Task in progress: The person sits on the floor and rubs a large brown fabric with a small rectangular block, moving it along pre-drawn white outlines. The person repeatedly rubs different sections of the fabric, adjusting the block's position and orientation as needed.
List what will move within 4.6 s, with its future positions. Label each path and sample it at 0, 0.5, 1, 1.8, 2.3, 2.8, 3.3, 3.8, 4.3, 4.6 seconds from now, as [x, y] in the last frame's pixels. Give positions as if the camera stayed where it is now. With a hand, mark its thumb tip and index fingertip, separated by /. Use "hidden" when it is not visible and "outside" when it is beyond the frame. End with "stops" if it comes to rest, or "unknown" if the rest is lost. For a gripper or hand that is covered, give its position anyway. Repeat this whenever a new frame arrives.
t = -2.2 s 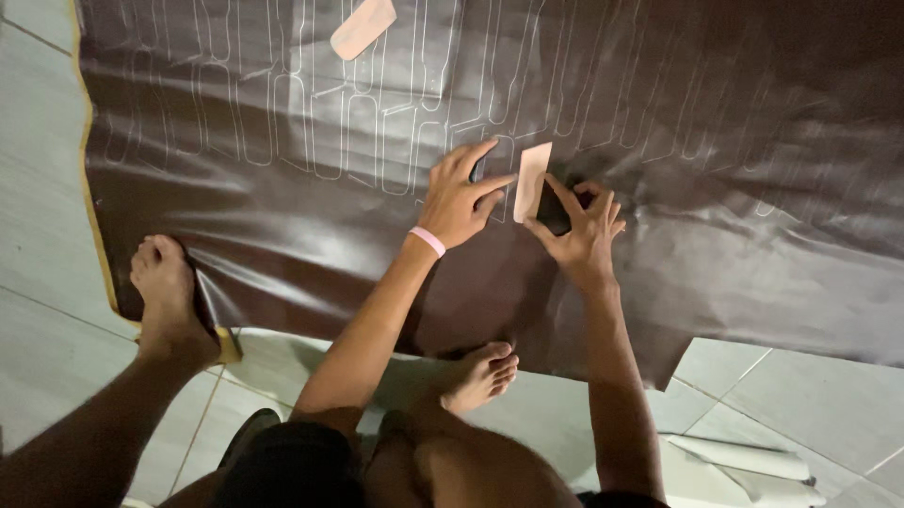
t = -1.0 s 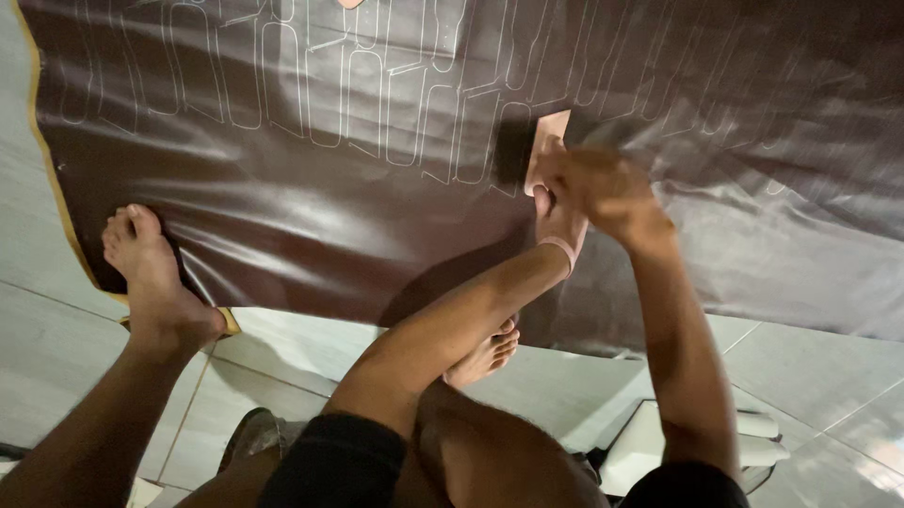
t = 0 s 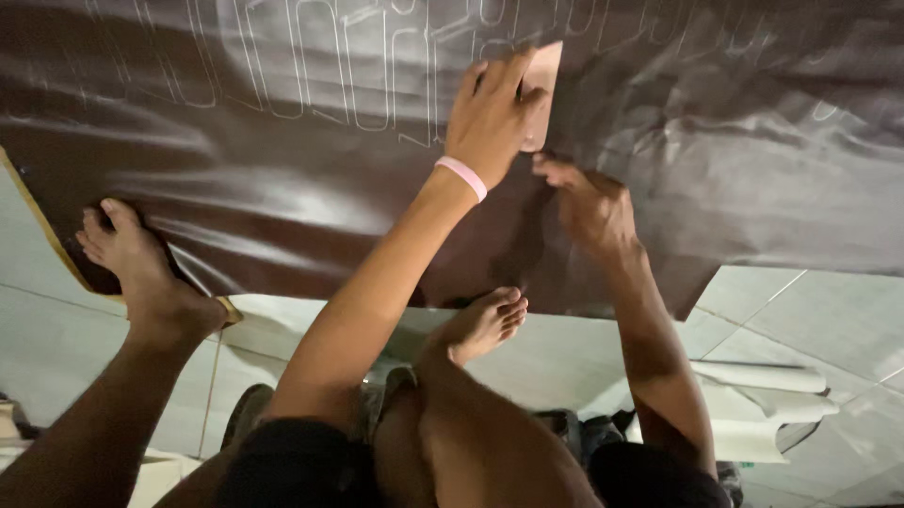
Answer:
small pink rectangular template block: [538, 96] [576, 102] [565, 94] [561, 90] [558, 120] [547, 130] [581, 106] [564, 142] [557, 140] [552, 137]
left hand: [519, 123]/[534, 97] [550, 132]/[555, 115] [525, 135]/[544, 104] [559, 131]/[575, 95] [554, 160]/[576, 135] [539, 145]/[543, 134] [574, 127]/[571, 126] [528, 165]/[548, 145] [543, 179]/[547, 148] [548, 175]/[574, 148]
right hand: [572, 193]/[548, 171] [638, 146]/[633, 139] [569, 155]/[587, 112] [652, 102]/[654, 73] [591, 115]/[580, 108] [584, 213]/[569, 199] [644, 188]/[635, 184] [553, 192]/[583, 147] [550, 194]/[576, 150] [612, 159]/[602, 139]

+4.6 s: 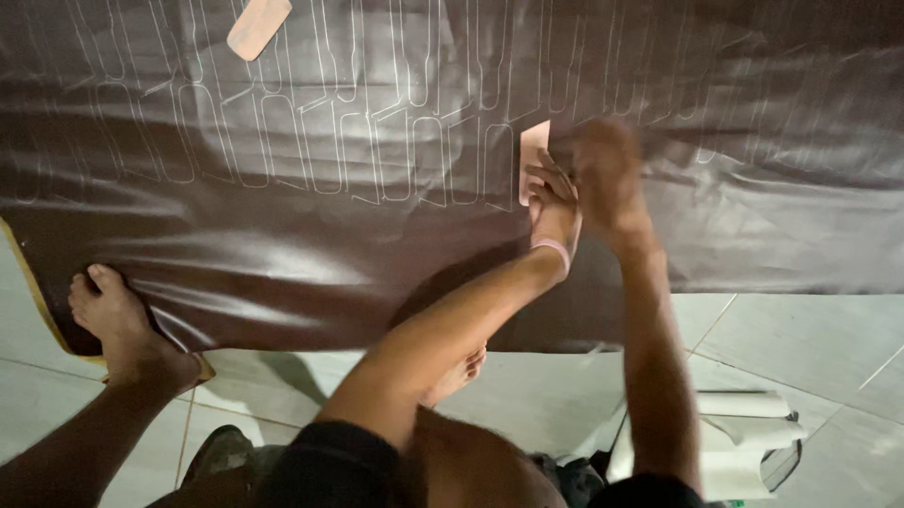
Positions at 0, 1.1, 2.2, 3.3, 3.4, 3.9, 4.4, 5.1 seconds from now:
small pink rectangular template block: [533, 162] [543, 151] [565, 164] [562, 157] [559, 157] [565, 156] [559, 142] [535, 128]
left hand: [534, 196]/[555, 170] [538, 168]/[545, 150] [531, 186]/[540, 165] [553, 187]/[562, 161] [558, 185]/[569, 159] [562, 188]/[579, 167] [552, 175]/[566, 155] [525, 127]/[531, 106]
right hand: [583, 175]/[572, 158] [593, 201]/[576, 189] [567, 217]/[584, 182] [595, 192]/[618, 161] [635, 164]/[649, 143] [576, 177]/[577, 172] [614, 193]/[604, 182] [632, 207]/[613, 204]

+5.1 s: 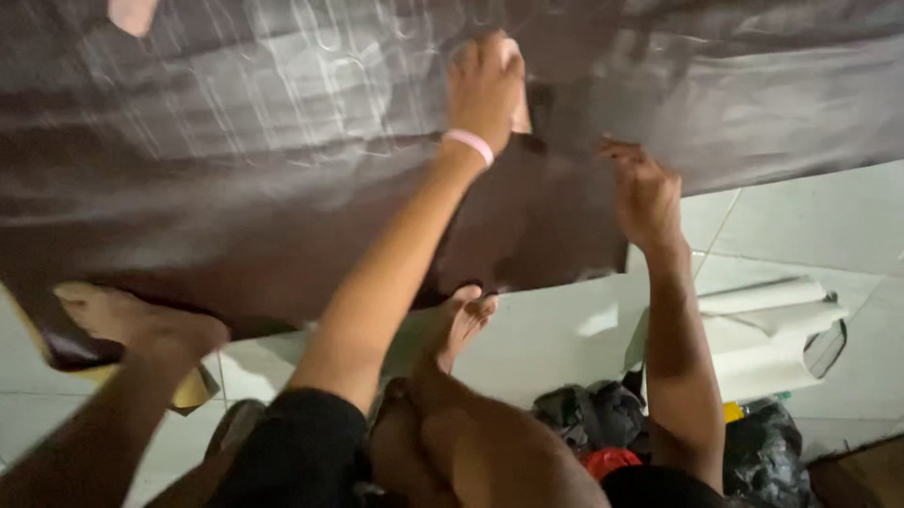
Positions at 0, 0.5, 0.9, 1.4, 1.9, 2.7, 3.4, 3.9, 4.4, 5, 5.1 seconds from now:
small pink rectangular template block: [517, 87] [508, 167] [524, 184] [517, 178] [506, 169] [509, 172] [504, 168] [533, 153] stops
left hand: [507, 88]/[511, 64] [517, 211]/[519, 199] [497, 211]/[508, 187] [490, 207]/[503, 183] [514, 206]/[515, 176] [505, 202]/[523, 168] [499, 197]/[501, 176] [515, 172]/[513, 165] [505, 191]/[518, 166] [511, 190]/[519, 165] [523, 191]/[518, 164]
right hand: [623, 157]/[604, 157] [581, 209]/[580, 199] [524, 229]/[544, 180] [518, 224]/[536, 175] [563, 167]/[591, 134] [534, 149]/[523, 146] [545, 231]/[524, 227] [594, 205]/[581, 200] [541, 215]/[553, 172] stops

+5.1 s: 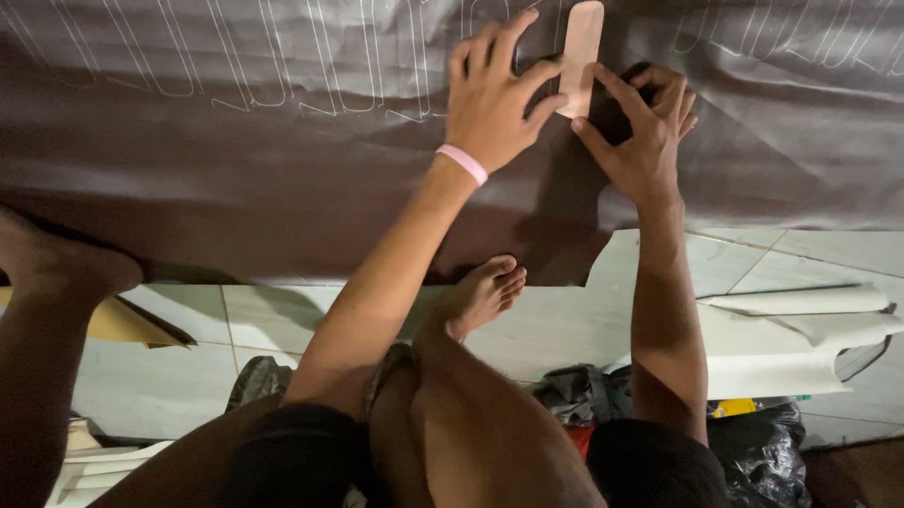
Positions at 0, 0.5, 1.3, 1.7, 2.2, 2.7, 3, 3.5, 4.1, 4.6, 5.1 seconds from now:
small pink rectangular template block: [579, 61] [586, 61] [583, 54] [582, 64] [629, 38] [608, 71] [606, 71] [601, 69] [606, 75] [605, 71] [617, 71]
left hand: [556, 102]/[557, 66] [585, 111]/[609, 69] [570, 114]/[575, 95] [567, 93]/[576, 71] [604, 83]/[603, 66] [562, 108]/[584, 71] [562, 108]/[589, 74] [606, 108]/[610, 67] [603, 118]/[616, 105] [606, 109]/[612, 86] [610, 105]/[626, 80]
right hand: [573, 133]/[600, 78] [623, 95]/[617, 81] [655, 78]/[632, 62] [604, 152]/[590, 142] [683, 141]/[672, 136] [592, 132]/[630, 76] [592, 131]/[627, 77] [667, 86]/[690, 57] [622, 90]/[623, 105] [654, 66]/[659, 74] [711, 74]/[696, 81]

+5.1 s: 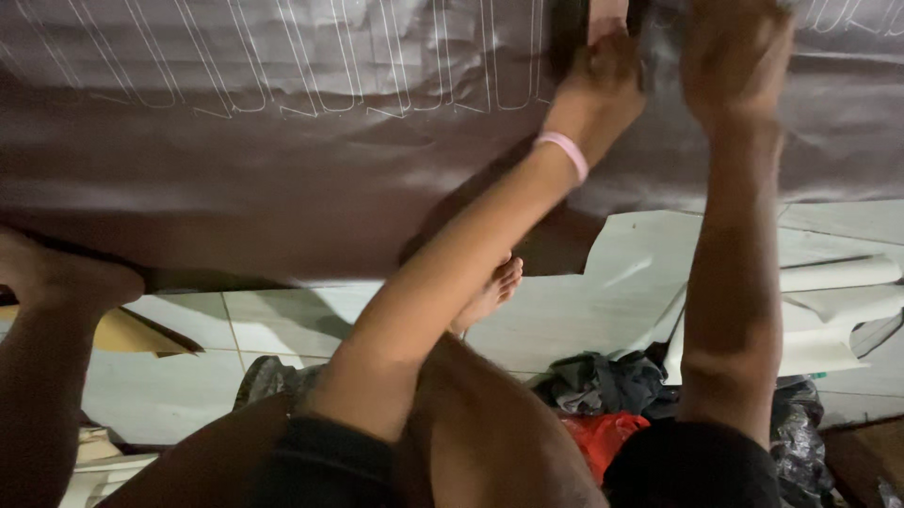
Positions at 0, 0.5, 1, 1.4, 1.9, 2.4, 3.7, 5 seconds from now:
small pink rectangular template block: [607, 25] [610, 47] [432, 43] [291, 108] [334, 87] [85, 62] outside [37, 197]
left hand: [602, 65]/[617, 35] [598, 59]/[614, 39] [442, 106]/[434, 80] [336, 153]/[301, 125] [359, 142]/[338, 116] [117, 100]/[69, 77] outside [43, 278]/outside
right hand: [710, 19]/[695, 28] [647, 125]/[625, 115] [656, 131]/[672, 110] [590, 133]/[626, 98] [589, 87]/[642, 57] [584, 4]/outside [263, 270]/[267, 254] [78, 234]/[46, 176]

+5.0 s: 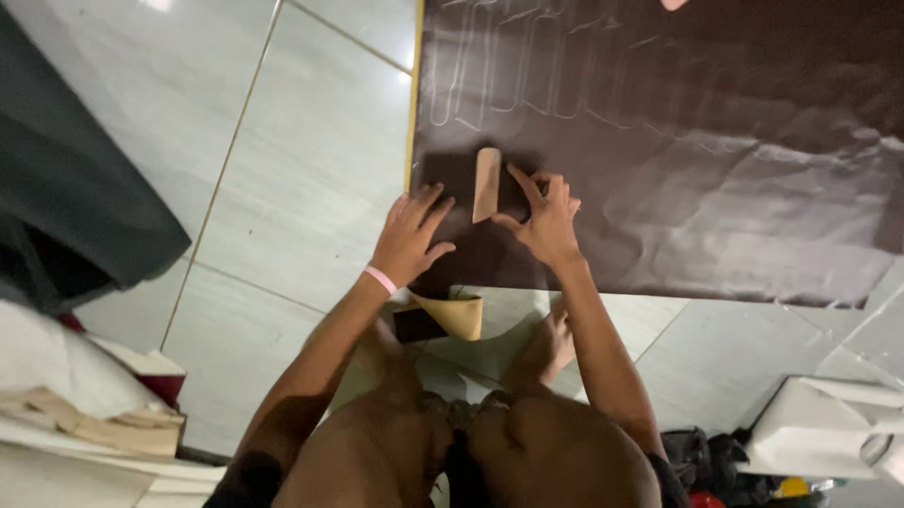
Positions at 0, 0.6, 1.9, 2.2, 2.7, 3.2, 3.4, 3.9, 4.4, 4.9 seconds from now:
small pink rectangular template block: [486, 185] [450, 161] [501, 142] [501, 143] [500, 137] [511, 139] [513, 143] [511, 135] [516, 137] [549, 143]
left hand: [453, 250]/[450, 201] [425, 191]/[421, 166] [485, 176]/[487, 145] [487, 174]/[490, 144] [500, 166]/[507, 134] [504, 176]/[525, 153] [504, 172]/[522, 145] [515, 161]/[514, 144] [512, 159]/[512, 144] [550, 191]/[552, 184]
right hand: [494, 222]/[513, 172] [456, 206]/[469, 155] [496, 190]/[519, 142] [496, 188]/[520, 141] [553, 142]/[565, 120] [522, 176]/[502, 177] [527, 152]/[515, 148] [557, 169]/[545, 157] [561, 197]/[544, 182] [586, 188]/[591, 170]

